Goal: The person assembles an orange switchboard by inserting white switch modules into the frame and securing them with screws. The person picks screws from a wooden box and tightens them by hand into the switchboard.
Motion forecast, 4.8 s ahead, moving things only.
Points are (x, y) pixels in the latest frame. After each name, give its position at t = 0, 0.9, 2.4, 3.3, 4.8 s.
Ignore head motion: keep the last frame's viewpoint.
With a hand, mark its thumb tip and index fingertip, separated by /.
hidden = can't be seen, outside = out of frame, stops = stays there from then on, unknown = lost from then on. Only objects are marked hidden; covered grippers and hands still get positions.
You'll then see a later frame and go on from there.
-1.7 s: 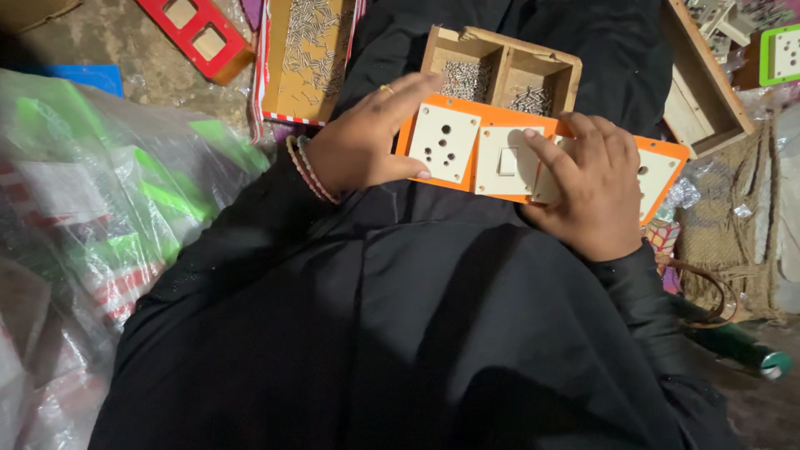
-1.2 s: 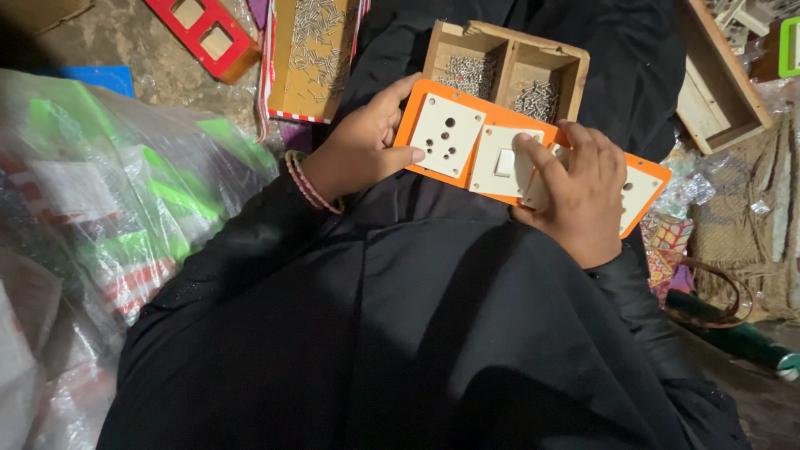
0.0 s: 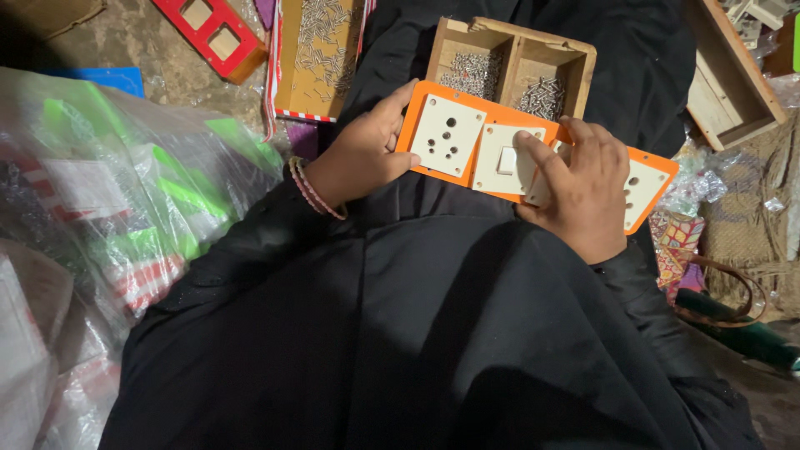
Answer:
orange switchboard: (535, 157) (535, 155) (550, 166) (547, 172) (577, 155)
white switch module: (509, 160) (509, 160) (509, 159) (509, 169) (548, 148)
left hand: (413, 160)/(426, 83) (337, 72)/(345, 53) (470, 126)/(480, 117) (470, 134)/(475, 116) (351, 86)/(348, 86)
right hand: (524, 209)/(523, 138) (531, 209)/(523, 138) (527, 201)/(521, 138) (532, 204)/(532, 147) (551, 190)/(575, 129)

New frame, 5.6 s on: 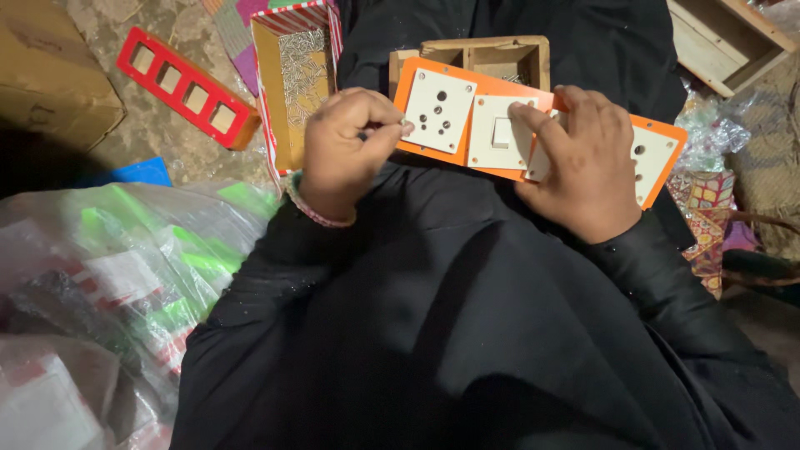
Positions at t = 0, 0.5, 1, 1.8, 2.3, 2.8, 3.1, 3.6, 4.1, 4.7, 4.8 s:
orange switchboard: (535, 132) (536, 135) (536, 137) (521, 143) (516, 145) (525, 151) (546, 162) (541, 156) (533, 149) (521, 158) (521, 159)
white switch module: (501, 132) (500, 135) (499, 137) (485, 142) (481, 149) (492, 152) (514, 159) (510, 152) (500, 147) (484, 160) (484, 160)
left hand: (401, 126)/(391, 127) (428, 136)/(431, 125) (449, 155)/(447, 148) (470, 181)/(491, 117) (456, 183)/(457, 117) (329, 105)/(315, 77) (314, 99)/(306, 71) (315, 105)/(318, 106) (301, 80)/(293, 68) (460, 132)/(465, 129) (462, 134)/(468, 133)
right hand: (522, 183)/(520, 109) (521, 181)/(518, 112) (521, 182)/(517, 110) (511, 183)/(511, 100) (509, 185)/(504, 107) (518, 193)/(519, 114) (532, 193)/(543, 117) (530, 186)/(539, 110) (524, 187)/(528, 109) (514, 191)/(504, 121) (513, 190)/(505, 122)

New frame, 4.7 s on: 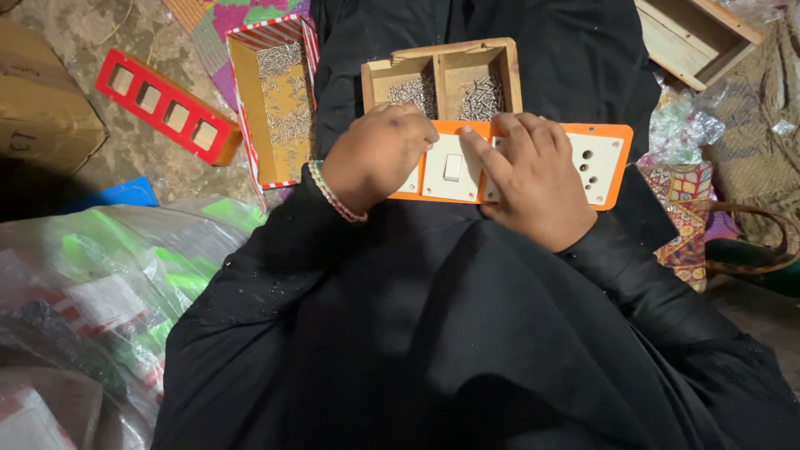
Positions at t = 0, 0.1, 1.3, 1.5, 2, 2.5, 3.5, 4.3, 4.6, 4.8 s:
orange switchboard: (488, 164) (488, 164) (490, 161) (491, 161) (493, 154) (497, 152) (535, 140) (509, 118) (497, 115) (494, 116)
white switch module: (451, 167) (451, 168) (450, 174) (451, 175) (454, 168) (457, 165) (493, 145) (468, 131) (457, 130) (454, 128)
left hand: (425, 141)/(431, 138) (427, 143)/(434, 141) (431, 150)/(427, 142) (431, 160)/(421, 150) (431, 147)/(422, 140) (436, 146)/(423, 139) (455, 200)/(460, 85) (435, 163)/(441, 75) (434, 159)/(433, 79) (433, 160)/(431, 79)
right hand: (485, 196)/(466, 129) (484, 195)/(466, 129) (489, 188)/(477, 144) (494, 190)/(469, 137) (496, 186)/(468, 122) (500, 182)/(473, 114) (524, 166)/(531, 91) (609, 135)/(677, 78) (642, 119)/(653, 73) (640, 110)/(639, 69)

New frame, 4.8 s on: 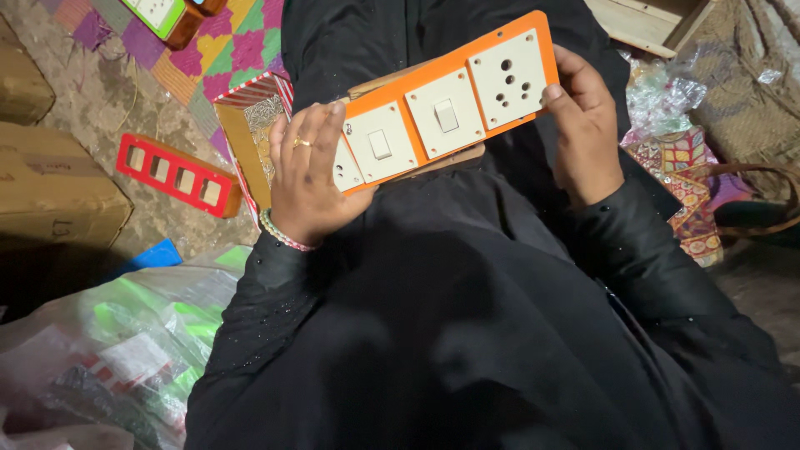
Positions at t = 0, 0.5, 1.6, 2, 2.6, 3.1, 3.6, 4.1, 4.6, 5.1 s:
orange switchboard: (414, 125) (419, 130) (416, 117) (416, 117) (415, 117) (430, 85) (433, 88) (427, 93) stops
white switch module: (380, 144) (385, 144) (382, 124) (383, 123) (382, 125) (395, 86) (397, 91) (394, 99) stops
left hand: (374, 177)/(336, 106) (375, 175)/(347, 103) (360, 160)/(353, 68) (375, 161)/(365, 83) (360, 98)/(354, 89) (351, 168)/(349, 167) (377, 144)/(371, 83) (388, 130)/(405, 52) (386, 123)/(410, 47) (386, 124)/(406, 59)
right hand: (551, 87)/(543, 50) (589, 57)/(523, 45) (566, 90)/(514, 62) (561, 89)/(516, 58) (560, 89)/(516, 61) (579, 81)/(531, 46) (578, 81)/(536, 49) (576, 78)/(532, 48) stops

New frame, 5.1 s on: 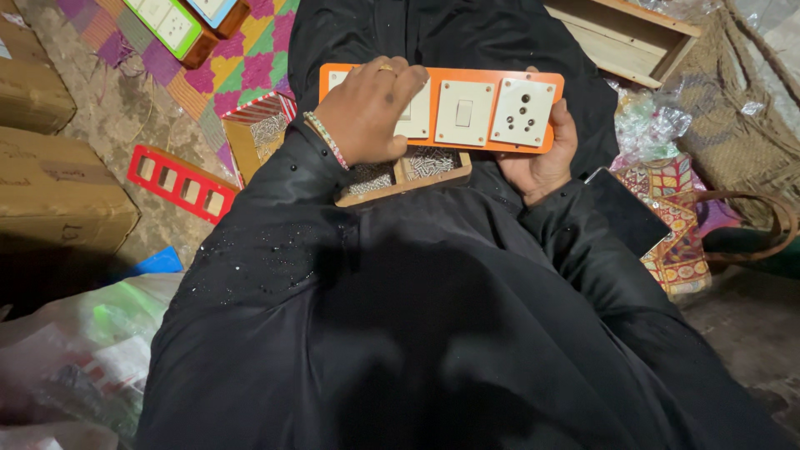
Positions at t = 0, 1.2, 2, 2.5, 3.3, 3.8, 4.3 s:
orange switchboard: (435, 109) (439, 104) (439, 98) (434, 97) (430, 102) (418, 134) (421, 139)
white switch module: (408, 109) hidden (408, 213) (399, 94) (396, 104) (389, 145) (393, 151)
right hand: (564, 100)/(528, 74) (563, 99)/(527, 76) (563, 95)/(529, 71) (561, 95)/(526, 70) (560, 98)/(524, 69) (547, 106)/(510, 81) (548, 110)/(510, 86)

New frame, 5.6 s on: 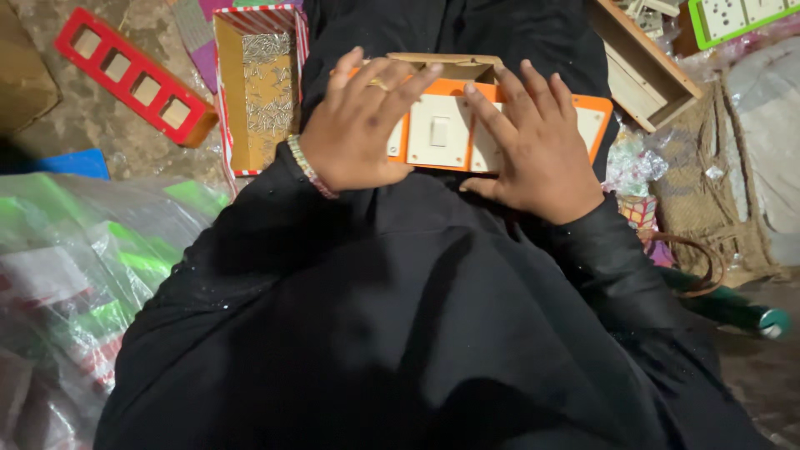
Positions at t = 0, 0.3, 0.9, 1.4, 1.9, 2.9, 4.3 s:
orange switchboard: (472, 126) (484, 135) (550, 109) (576, 115) (565, 108) (459, 115) (471, 131)
white switch module: (440, 131) (451, 138) (528, 107) (556, 104) (544, 105) (433, 126) (434, 136)
two-compartment wooden screw box: (440, 70) (440, 70) (415, 107) (400, 118) stops
left hand: (405, 157)/(430, 70) (418, 175)/(441, 95) (383, 82)/(381, 56) (455, 130)/(456, 130) (416, 117)/(415, 114) (288, 132)/(291, 133) (410, 122)/(419, 108)
right hand: (469, 186)/(473, 87) (479, 178)/(472, 104) (536, 157)/(570, 92) (557, 159)/(601, 96) (542, 159)/(587, 91) (466, 161)/(453, 86) (468, 172)/(452, 97)

